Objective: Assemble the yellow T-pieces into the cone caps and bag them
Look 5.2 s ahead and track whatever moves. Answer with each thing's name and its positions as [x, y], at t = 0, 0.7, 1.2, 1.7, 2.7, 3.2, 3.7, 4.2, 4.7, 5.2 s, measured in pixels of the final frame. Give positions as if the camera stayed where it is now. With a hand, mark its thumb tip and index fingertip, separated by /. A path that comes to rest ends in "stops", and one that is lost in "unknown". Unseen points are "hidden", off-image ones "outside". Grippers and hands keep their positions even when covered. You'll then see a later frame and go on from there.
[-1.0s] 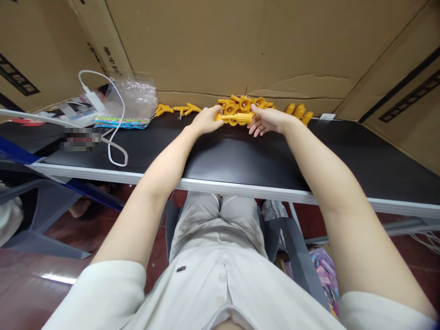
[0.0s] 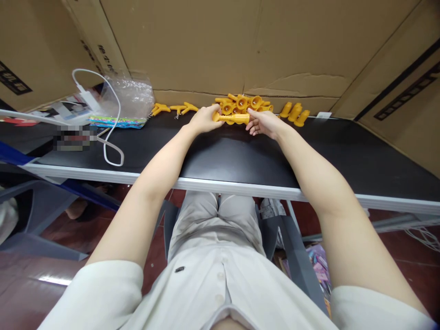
right hand: [242, 104]/[242, 118] [242, 108]/[243, 120] [242, 122]/[242, 122] [241, 121]/[243, 120] [241, 116]/[244, 115] [241, 113]/[245, 117] [245, 109]/[247, 111] [241, 116]/[247, 114] [244, 112]/[247, 116] [239, 117]/[246, 114]

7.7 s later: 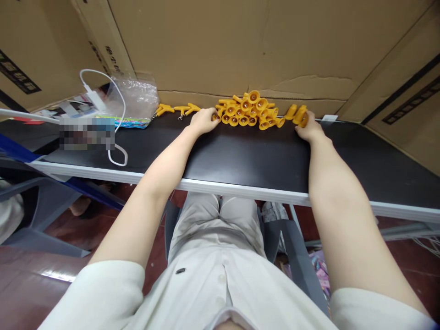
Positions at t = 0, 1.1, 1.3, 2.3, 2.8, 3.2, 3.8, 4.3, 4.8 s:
yellow T-piece: [192, 108] [192, 108] [192, 108] [200, 119] [200, 121] [195, 119] [193, 118] [197, 121] [221, 117]
yellow cone cap: [303, 119] [302, 118] [303, 119] [301, 120] [300, 121] [300, 120] [299, 120] [284, 130] [247, 123]
left hand: [214, 121]/[216, 116] [175, 116]/[178, 114] [184, 119]/[184, 112] [195, 123]/[203, 115] [194, 123]/[197, 120] [188, 121]/[192, 118] [187, 120]/[190, 115] [195, 125]/[191, 118] [213, 122]/[217, 117]

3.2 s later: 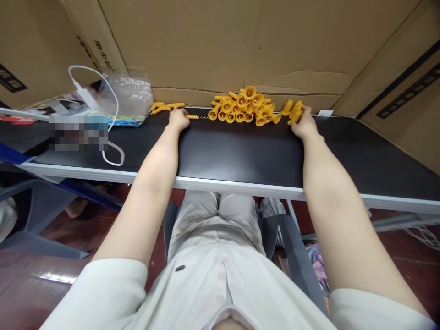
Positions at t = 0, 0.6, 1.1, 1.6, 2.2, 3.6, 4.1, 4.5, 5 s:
yellow T-piece: [190, 116] [189, 115] [193, 118] [216, 113] [214, 116] [221, 114] stops
yellow cone cap: [296, 115] [295, 115] [280, 125] [243, 119] [244, 117] stops
left hand: [184, 118]/[188, 115] [183, 117]/[186, 112] [191, 122]/[187, 115] [209, 119]/[213, 113] [207, 123]/[211, 117] [218, 120]/[220, 113] [217, 121]/[220, 113] [218, 119]/[221, 112] [220, 120]/[221, 111]
right hand: [288, 124]/[298, 106] [285, 124]/[294, 116] [286, 131]/[286, 122] [243, 127]/[242, 119] [239, 127]/[243, 117] [236, 105]/[247, 117] [234, 113]/[246, 117] [243, 98]/[241, 119] [245, 94]/[242, 121]

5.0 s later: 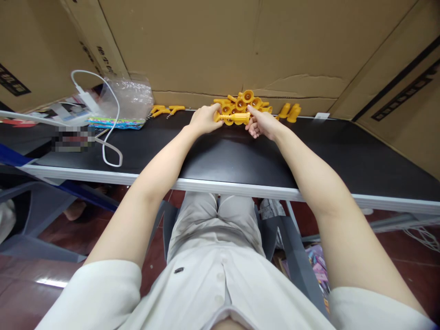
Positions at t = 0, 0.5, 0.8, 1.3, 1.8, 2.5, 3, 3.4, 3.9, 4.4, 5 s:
yellow T-piece: [221, 117] [221, 117] [220, 117] [221, 117] [220, 117] [220, 107] [241, 73] [232, 80] [231, 94] stops
yellow cone cap: [241, 117] [240, 117] [240, 118] [239, 118] [239, 117] [244, 105] [251, 81] [234, 90] [234, 100] stops
left hand: [219, 123]/[220, 113] [221, 124]/[219, 113] [221, 124]/[219, 114] [221, 124]/[220, 114] [221, 124]/[220, 113] [220, 119]/[221, 99] [198, 120]/[193, 104] [188, 122]/[180, 114] [187, 121]/[177, 115] [185, 121]/[175, 116] [188, 121]/[180, 116]
right hand: [244, 97]/[240, 123] [243, 100]/[238, 122] [239, 121]/[241, 119] [238, 118]/[242, 120] [241, 116]/[243, 119] [243, 102]/[249, 102] [242, 86]/[245, 74] [229, 99]/[223, 92] [232, 103]/[230, 91] [290, 116]/[296, 103] [284, 121]/[289, 115]

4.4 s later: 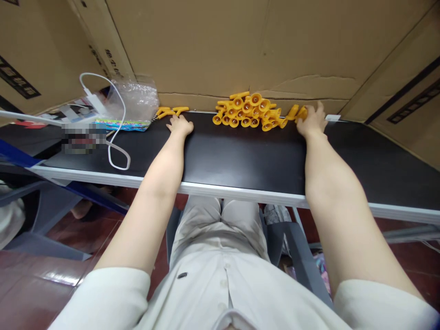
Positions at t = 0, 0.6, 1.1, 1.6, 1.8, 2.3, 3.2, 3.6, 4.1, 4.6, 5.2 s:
yellow T-piece: [180, 110] [180, 110] [180, 110] [183, 114] [186, 116] [189, 117] [197, 121] [195, 122] [192, 107] [213, 111] [216, 114]
yellow cone cap: [302, 113] [302, 113] [302, 113] [302, 113] [302, 113] [302, 113] [302, 113] [304, 115] [306, 118] [286, 89] [250, 117]
left hand: [190, 123]/[180, 117] [192, 123]/[185, 118] [195, 124]/[187, 118] [206, 125]/[204, 119] [212, 124]/[212, 119] [190, 126]/[186, 114] [191, 121]/[187, 116] [192, 125]/[186, 119] [191, 114]/[189, 107] [212, 114]/[212, 107] [213, 119]/[214, 111]
right hand: [298, 118]/[305, 105] [292, 123]/[297, 117] unknown

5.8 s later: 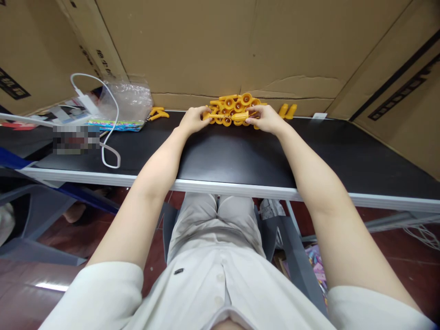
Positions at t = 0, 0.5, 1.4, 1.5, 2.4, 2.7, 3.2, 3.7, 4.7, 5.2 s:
left hand: [209, 120]/[211, 113] [214, 121]/[217, 115] [214, 125]/[216, 115] [213, 125]/[216, 115] [217, 125]/[219, 115] stops
right hand: [241, 124]/[240, 112] [236, 113]/[241, 115] [239, 106]/[239, 121] [237, 109]/[240, 120] [242, 99]/[240, 118] [238, 116]/[242, 114] [237, 107]/[240, 118] [236, 113]/[240, 117] [236, 113]/[242, 120] [235, 117]/[242, 116]

